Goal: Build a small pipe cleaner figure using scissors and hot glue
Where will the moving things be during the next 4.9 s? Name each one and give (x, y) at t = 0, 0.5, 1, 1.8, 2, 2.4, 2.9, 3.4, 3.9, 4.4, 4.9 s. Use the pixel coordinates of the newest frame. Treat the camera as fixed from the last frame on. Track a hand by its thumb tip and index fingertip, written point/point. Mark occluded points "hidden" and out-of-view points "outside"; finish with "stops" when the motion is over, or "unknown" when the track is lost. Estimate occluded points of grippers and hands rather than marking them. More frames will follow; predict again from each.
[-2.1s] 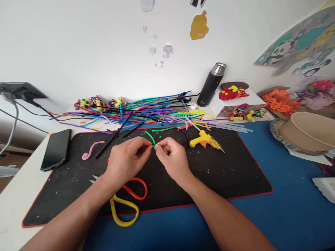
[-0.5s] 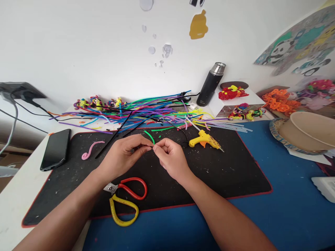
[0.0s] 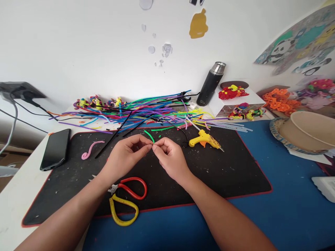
left hand: (154, 145)/(153, 147) (153, 143)/(150, 148) (153, 145)/(149, 152) (152, 144)/(148, 152) stops

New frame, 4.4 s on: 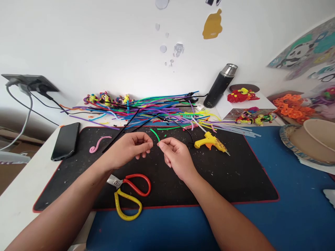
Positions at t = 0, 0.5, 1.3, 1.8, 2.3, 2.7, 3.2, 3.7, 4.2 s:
tiny black pipe cleaner piece: (157, 144) (155, 147) (155, 149) (151, 153) (137, 162) (128, 158) (127, 156) stops
left hand: (157, 146)/(151, 149) (157, 147)/(152, 150) (150, 152)/(149, 154) (124, 158)/(126, 143) (119, 157)/(124, 154) (121, 155)/(128, 150) stops
right hand: (159, 142)/(159, 148) (156, 149)/(157, 153) (156, 147)/(159, 152) (152, 153)/(155, 158) (139, 162)/(140, 167) (130, 159)/(132, 163) (130, 156)/(132, 161) stops

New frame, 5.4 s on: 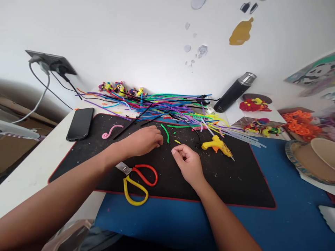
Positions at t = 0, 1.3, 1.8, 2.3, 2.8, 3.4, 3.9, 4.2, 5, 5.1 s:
tiny black pipe cleaner piece: (171, 151) (172, 151) (169, 154) (168, 157) (168, 157) (169, 157) stops
left hand: (158, 144)/(160, 147) (167, 151)/(167, 153) (168, 154)/(168, 152) (170, 156)/(167, 153) (170, 158)/(168, 155) (169, 159)/(167, 157) (171, 158)/(170, 154) (171, 158)/(169, 153) (167, 155)/(170, 155) (168, 155)/(171, 155)
right hand: (174, 150)/(173, 155) (175, 152)/(173, 155) (172, 155)/(171, 158) (170, 157)/(169, 159) (170, 158)/(169, 160) (171, 158)/(170, 160) stops

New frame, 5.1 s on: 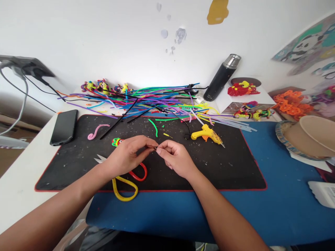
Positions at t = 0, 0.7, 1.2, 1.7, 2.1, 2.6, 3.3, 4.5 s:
left hand: (152, 149)/(156, 148) (155, 147)/(154, 144) (156, 147)/(152, 155) (157, 148)/(152, 153) (157, 142)/(149, 149) (160, 142)/(155, 149) (159, 143)/(155, 150) (158, 149)/(154, 153)

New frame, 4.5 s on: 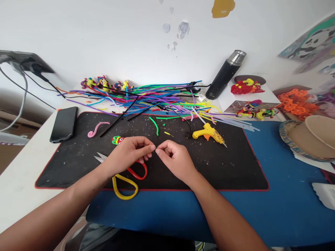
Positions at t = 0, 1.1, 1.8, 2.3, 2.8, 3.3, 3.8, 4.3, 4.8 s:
scissors with red and yellow handles: (120, 175) (120, 175) (120, 175) (120, 175) (120, 175) (120, 175) (120, 175) (116, 171) (113, 173)
tiny black pipe cleaner piece: (155, 149) (156, 149) (155, 150) (154, 149) (155, 148) (156, 149) (150, 148) (121, 143) (85, 145)
left hand: (159, 148)/(154, 152) (159, 147)/(154, 154) (157, 147)/(153, 154) (157, 148)/(153, 154) (155, 144)/(154, 149) (159, 147)/(155, 154) (153, 147)/(149, 153) (121, 141)/(120, 149) (78, 145)/(88, 154)
right hand: (157, 151)/(158, 153) (157, 148)/(159, 152) (155, 148)/(158, 153) (155, 148)/(158, 154) (158, 145)/(159, 152) (158, 145)/(160, 152) (155, 148)/(159, 154) (127, 189)/(131, 173) (125, 190)/(126, 178)

